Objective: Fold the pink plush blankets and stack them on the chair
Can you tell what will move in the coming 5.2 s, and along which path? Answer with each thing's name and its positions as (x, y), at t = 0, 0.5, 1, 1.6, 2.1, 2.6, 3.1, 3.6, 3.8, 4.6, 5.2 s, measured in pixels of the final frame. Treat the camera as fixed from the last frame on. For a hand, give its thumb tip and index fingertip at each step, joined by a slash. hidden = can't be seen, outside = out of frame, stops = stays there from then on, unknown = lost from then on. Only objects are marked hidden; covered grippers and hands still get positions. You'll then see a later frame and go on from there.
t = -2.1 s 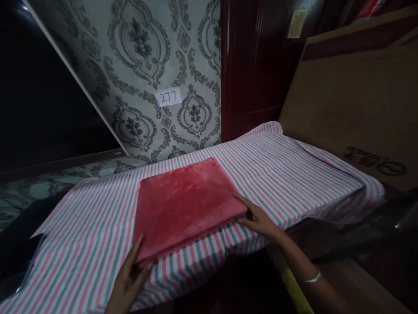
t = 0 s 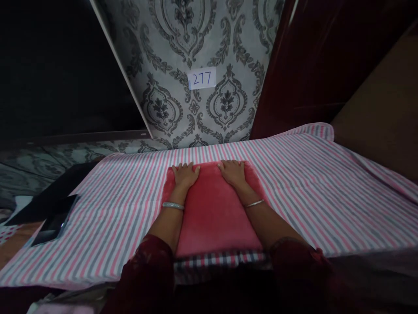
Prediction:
left hand: (198, 167)/(192, 165) (198, 166)/(192, 165) (195, 166)/(193, 168) (196, 166)/(191, 165) (196, 166)/(192, 170) (192, 164)/(190, 161) (212, 181)/(216, 172) (214, 183)/(218, 172) (213, 185)/(217, 173) (192, 186)/(196, 175) (241, 178)/(246, 169)
right hand: (219, 165)/(221, 166) (219, 164)/(220, 166) (219, 164)/(221, 166) (220, 164)/(221, 162) (220, 164)/(221, 163) (219, 164)/(220, 156) (206, 200)/(204, 187) (216, 262)/(209, 231) (222, 256)/(212, 230) (196, 284)/(178, 260) (228, 213)/(220, 197)

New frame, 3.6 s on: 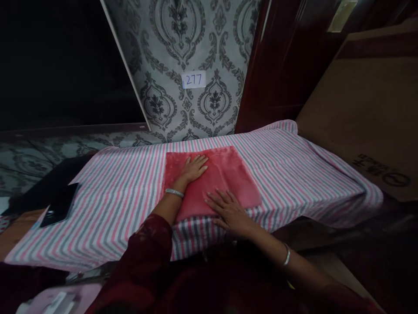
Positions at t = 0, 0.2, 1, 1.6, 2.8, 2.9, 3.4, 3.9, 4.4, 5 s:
left hand: (206, 167)/(208, 159) (205, 168)/(209, 160) (188, 170)/(190, 162) (228, 162)/(232, 156) (201, 165)/(205, 158) (201, 167)/(205, 160) (200, 164)/(204, 158) (187, 171)/(190, 163) (189, 170)/(190, 161) (210, 174)/(212, 164)
right hand: (211, 222)/(204, 201) (215, 214)/(206, 198) (196, 236)/(181, 221) (218, 187)/(212, 177) (194, 199)/(186, 187) (194, 206)/(185, 191) (197, 225)/(185, 212) (173, 221)/(162, 206) (193, 235)/(181, 221) (219, 192)/(215, 180)

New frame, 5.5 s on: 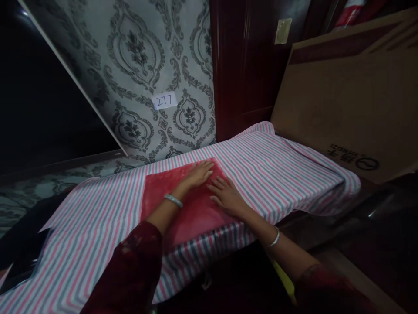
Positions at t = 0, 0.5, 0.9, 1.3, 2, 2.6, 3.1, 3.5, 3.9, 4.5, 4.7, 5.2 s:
folded pink plush blanket: (188, 202) (188, 202) (188, 202) (188, 202) (188, 202) (188, 202) (188, 202) (188, 204) (187, 202) (186, 206) (190, 211) (189, 211)
left hand: (211, 171)/(214, 164) (216, 171)/(219, 166) (214, 168)/(217, 161) (192, 175)/(196, 168) (182, 180)/(185, 171) (173, 189)/(176, 179) (147, 198)/(143, 197) (154, 197)/(144, 195) (155, 194)/(145, 186) (140, 234)/(135, 222) (134, 243)/(136, 236) (155, 190)/(153, 203)
right hand: (209, 197)/(205, 186) (216, 216)/(210, 200) (224, 224)/(215, 207) (182, 219)/(174, 207) (174, 245)/(162, 230) (173, 277)/(157, 263) (234, 178)/(235, 173) (221, 177)/(222, 176) (215, 178)/(214, 176) (206, 150)/(205, 145) (220, 162)/(220, 157) (227, 194)/(226, 189)

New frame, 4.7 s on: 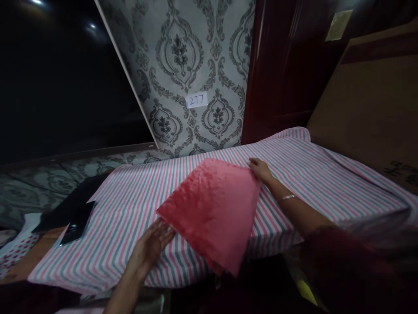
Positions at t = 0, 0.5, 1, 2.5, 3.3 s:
folded pink plush blanket: (214, 208) (213, 208) (211, 206) (214, 195) (214, 195)
left hand: (161, 226)/(163, 221) (181, 182)/(178, 194) (190, 173)/(190, 177) (191, 165)/(189, 165) (204, 176)/(203, 167)
right hand: (246, 164)/(246, 160) (253, 197)/(252, 192) (242, 187)/(242, 177) (185, 234)/(177, 217) (204, 222)/(198, 203)

